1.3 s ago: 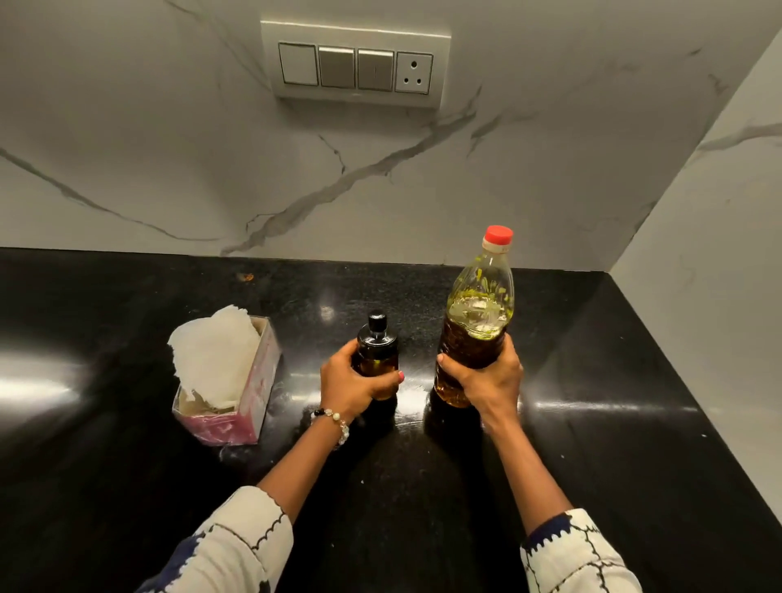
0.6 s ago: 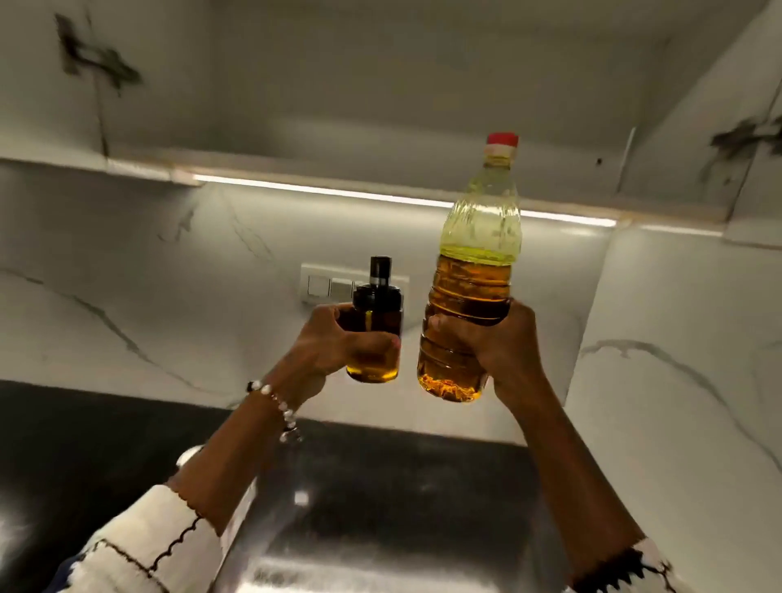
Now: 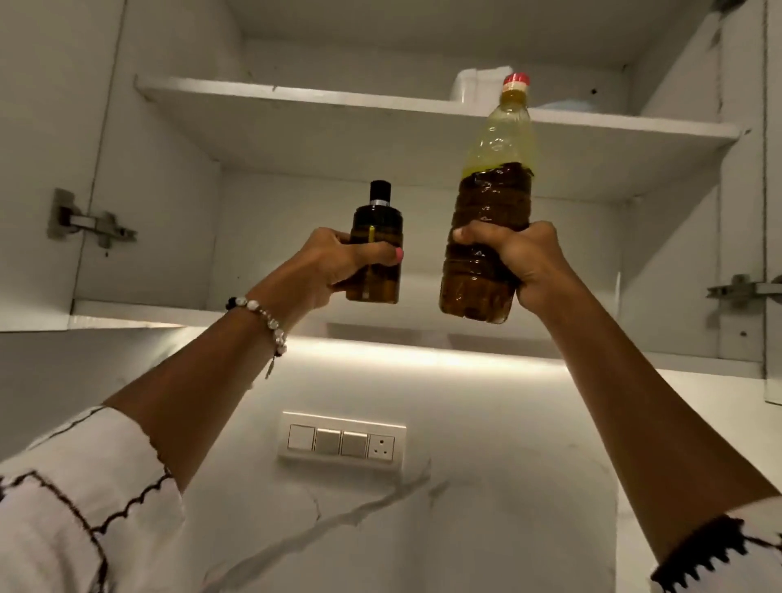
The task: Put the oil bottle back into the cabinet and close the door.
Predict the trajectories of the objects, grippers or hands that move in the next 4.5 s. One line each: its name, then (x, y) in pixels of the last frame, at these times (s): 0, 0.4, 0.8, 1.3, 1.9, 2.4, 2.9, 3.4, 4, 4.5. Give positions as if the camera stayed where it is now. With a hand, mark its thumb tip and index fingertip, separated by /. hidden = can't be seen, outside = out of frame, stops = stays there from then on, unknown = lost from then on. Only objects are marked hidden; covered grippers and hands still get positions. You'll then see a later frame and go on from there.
large oil bottle with red cap: (492, 205) (454, 237) (449, 248) (445, 242) stops
small amber bottle with black cap: (375, 246) (381, 283) (380, 285) (376, 282) (376, 282) (376, 282) (376, 282) hidden hidden hidden
left brown ribbed cabinet door: (46, 147) (46, 147) (46, 147) (46, 147) outside outside outside (130, 127) (201, 161) (248, 216)
left hand: (403, 255)/(378, 249) (403, 290)/(385, 282) (401, 294)/(386, 286) (331, 281)/(329, 283) outside outside (75, 376)/outside (263, 373)/(265, 320) (300, 352)/(305, 304) (400, 384)/(418, 375)
right hand: (453, 236)/(475, 224) (421, 258)/(445, 249) (421, 269)/(442, 263) (445, 277)/(460, 286) (95, 337)/(131, 376) outside outside (317, 360)/(340, 344) (354, 353)/(362, 358) (488, 395)/(466, 405)

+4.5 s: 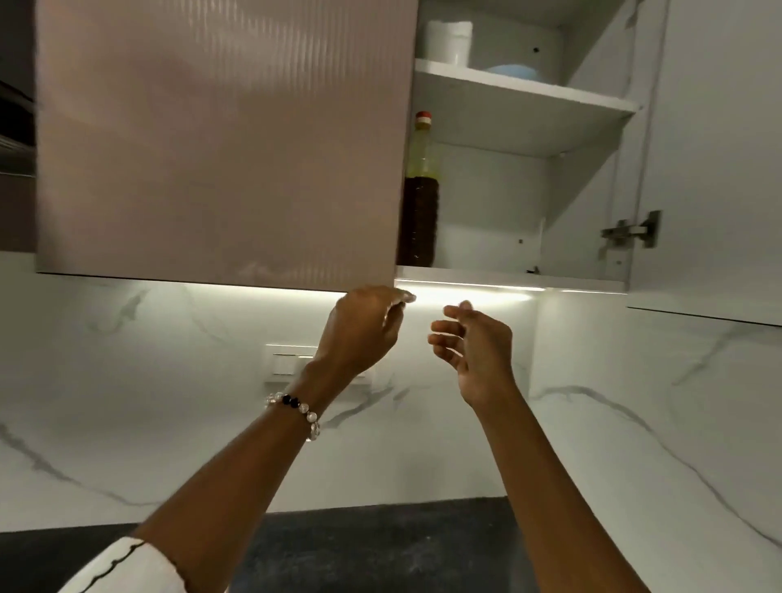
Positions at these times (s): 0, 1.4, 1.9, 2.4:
right brown ribbed cabinet door: (717, 156) outside (558, 153) (536, 165)
left hand: (400, 302)/(411, 295) outside (461, 256)/(442, 217) (387, 293)/(399, 256)
right hand: (460, 306)/(444, 314) outside (497, 320)/(490, 275) (451, 327)/(440, 281)

